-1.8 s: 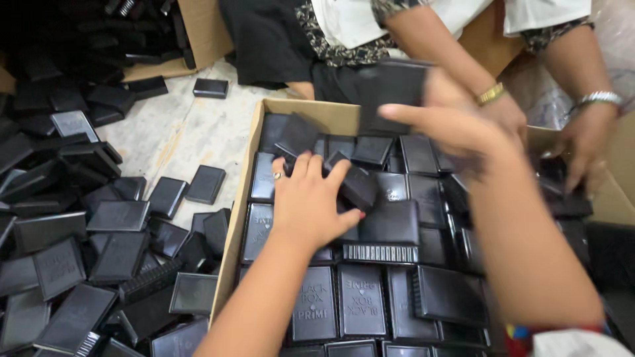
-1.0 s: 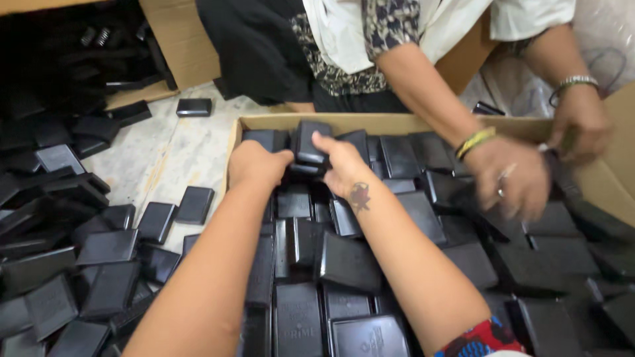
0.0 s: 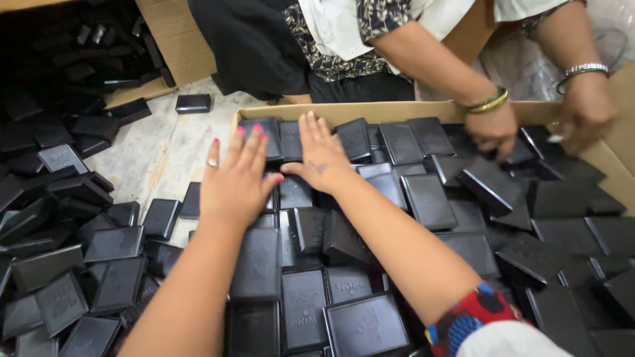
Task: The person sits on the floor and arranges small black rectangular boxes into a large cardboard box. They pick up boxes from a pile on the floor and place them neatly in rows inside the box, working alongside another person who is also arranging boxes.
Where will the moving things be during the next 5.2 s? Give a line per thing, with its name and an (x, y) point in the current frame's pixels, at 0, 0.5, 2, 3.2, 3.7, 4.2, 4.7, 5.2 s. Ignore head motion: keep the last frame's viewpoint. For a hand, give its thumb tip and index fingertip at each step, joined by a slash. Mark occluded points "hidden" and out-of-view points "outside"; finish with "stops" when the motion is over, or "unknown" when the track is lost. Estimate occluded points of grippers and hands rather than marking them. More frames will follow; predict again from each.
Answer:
black plastic box: (349, 241) (349, 241) (349, 241) hidden hidden hidden outside outside
left hand: (281, 175)/(262, 135) (317, 270)/(292, 206) (316, 291)/(280, 224) unknown
right hand: (286, 164)/(308, 113) (321, 186)/(334, 144) (280, 204)/(284, 163) (324, 275)/(332, 216) unknown

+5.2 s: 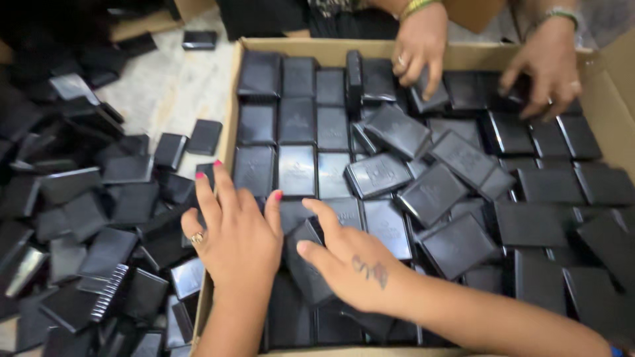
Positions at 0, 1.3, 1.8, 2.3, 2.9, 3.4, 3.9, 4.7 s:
black plastic box: hidden hidden hidden hidden (385, 231) (439, 241) (429, 259) (409, 295)
right hand: (304, 264)/(312, 216) (340, 162)/(340, 108) (253, 162)/(242, 129) (390, 212)/(377, 151) (378, 187)/(376, 182) (436, 281)/(426, 201) (422, 332)/(406, 259) (399, 233)/(406, 189)

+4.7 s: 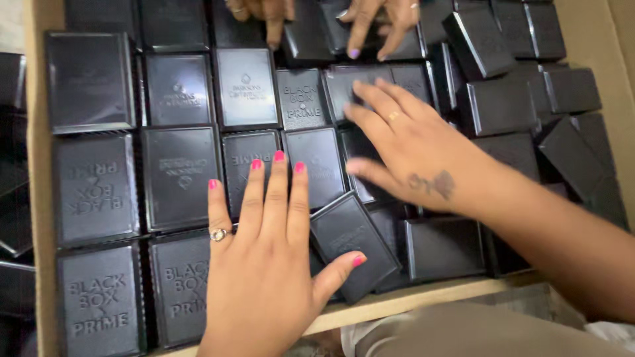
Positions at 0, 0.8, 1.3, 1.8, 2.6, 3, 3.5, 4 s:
black plastic box: (354, 246) (335, 239) (413, 231) (415, 200) (439, 175) (445, 245) stops
black plastic box: (444, 248) (444, 248) (444, 248) (444, 248) (413, 243) (407, 259) stops
black plastic box: (501, 106) (501, 106) (501, 106) (501, 106) (501, 106) (501, 106) (501, 106) (518, 93)
left hand: (360, 255)/(290, 166) (380, 284)/(378, 221) (427, 291)/(362, 183) (358, 235)/(362, 178) (368, 259)/(426, 198) (414, 276)/(412, 193) (431, 291)/(419, 197) (437, 295)/(412, 199)
right hand: (340, 168)/(346, 106) (436, 256)/(445, 181) (413, 232)/(413, 159) (412, 247)/(419, 177) (430, 183)/(454, 156) (487, 216)/(525, 198) (529, 178)/(585, 118) (476, 126)/(496, 57)

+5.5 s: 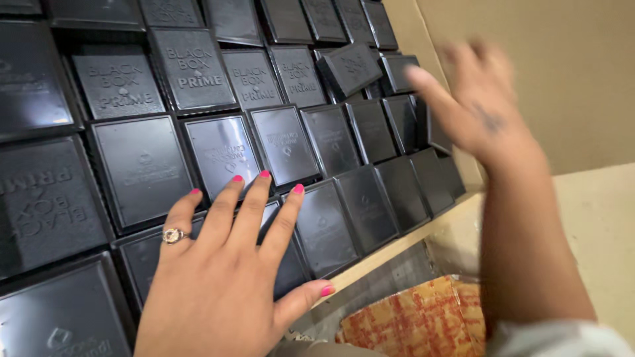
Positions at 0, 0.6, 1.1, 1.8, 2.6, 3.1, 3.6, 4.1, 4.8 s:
black plastic box: (349, 69) (392, 82) (402, 69) (403, 79) (398, 76) hidden hidden hidden hidden
black plastic box: hidden hidden hidden hidden hidden (357, 125) (348, 122) (377, 95) (366, 81)
left hand: (328, 285)/(288, 186) (331, 288)/(287, 189) (328, 290)/(286, 192) (328, 290)/(288, 191) (319, 290)/(285, 198) (280, 217)/(285, 195) (279, 209)/(281, 193) (269, 215)/(270, 200) (274, 216)/(274, 202)
right hand: (415, 92)/(439, 61) (406, 104)/(407, 86) (377, 80)/(412, 66) (436, 121)/(435, 97) (400, 91)/(418, 61) (373, 43)/(398, 45) (338, 93)/(347, 68) (330, 122)/(337, 66) (352, 123)/(380, 96)

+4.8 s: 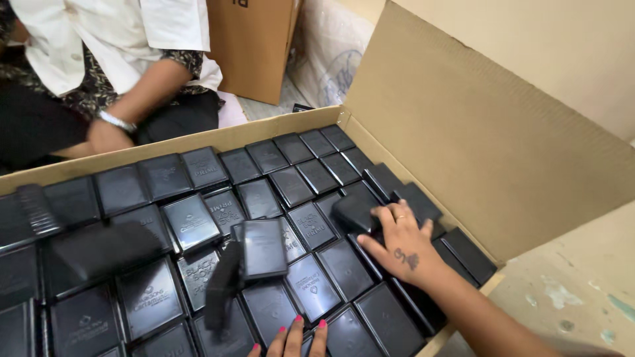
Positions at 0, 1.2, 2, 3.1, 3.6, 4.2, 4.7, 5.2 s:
black plastic box: (357, 211) (345, 196) hidden hidden hidden hidden hidden hidden
black plastic box: hidden (114, 287) (114, 287) (114, 287) (114, 287) (114, 287) (198, 227) (238, 248)
black plastic box: hidden hidden (213, 200) (213, 200) (213, 200) (213, 200) (219, 193) (259, 216)
right hand: (361, 240)/(377, 211) (344, 178)/(351, 154) (290, 201)/(294, 167) (271, 228)/(267, 198) (256, 221)/(262, 185) (244, 203)/(270, 157) (224, 190)/(221, 160) (247, 217)/(252, 199)

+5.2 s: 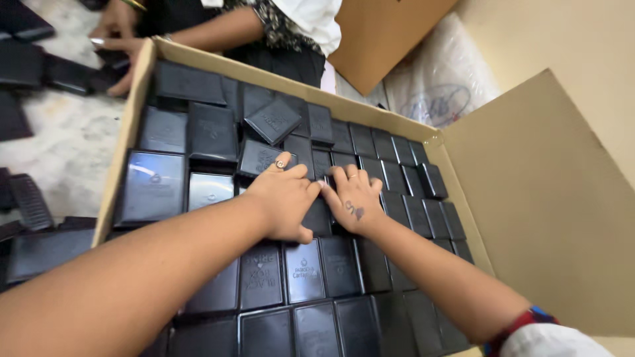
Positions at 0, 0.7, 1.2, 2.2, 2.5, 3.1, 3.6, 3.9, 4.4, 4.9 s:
black plastic box: (342, 193) (337, 201) (327, 200) hidden hidden hidden hidden hidden hidden hidden
black plastic box: hidden hidden (248, 121) (308, 116) (306, 124) (362, 136) (359, 154) (359, 154) hidden hidden
black plastic box: hidden hidden (327, 120) (330, 130) (353, 136) (377, 146) (372, 153) (347, 149) hidden hidden
black plastic box: hidden hidden (307, 93) (307, 93) (307, 93) (307, 93) (307, 93) (307, 125) (399, 144) (430, 141)
left hand: (308, 242)/(309, 190) (316, 194)/(293, 153) (296, 220)/(281, 169) (317, 150)/(299, 94) (297, 156)/(287, 101) (375, 147)/(368, 108) (355, 153)/(340, 100) (301, 148)/(288, 111) (365, 190)/(380, 112) (293, 190)/(286, 126)
right hand: (324, 188)/(331, 174) (308, 171)/(304, 151) (300, 190)/(306, 162) (328, 149)/(340, 110) (338, 127)/(360, 129) (384, 120)/(383, 117) (401, 175)/(410, 164) (361, 144)/(372, 130) (381, 150)/(388, 133) (410, 154)/(433, 137)

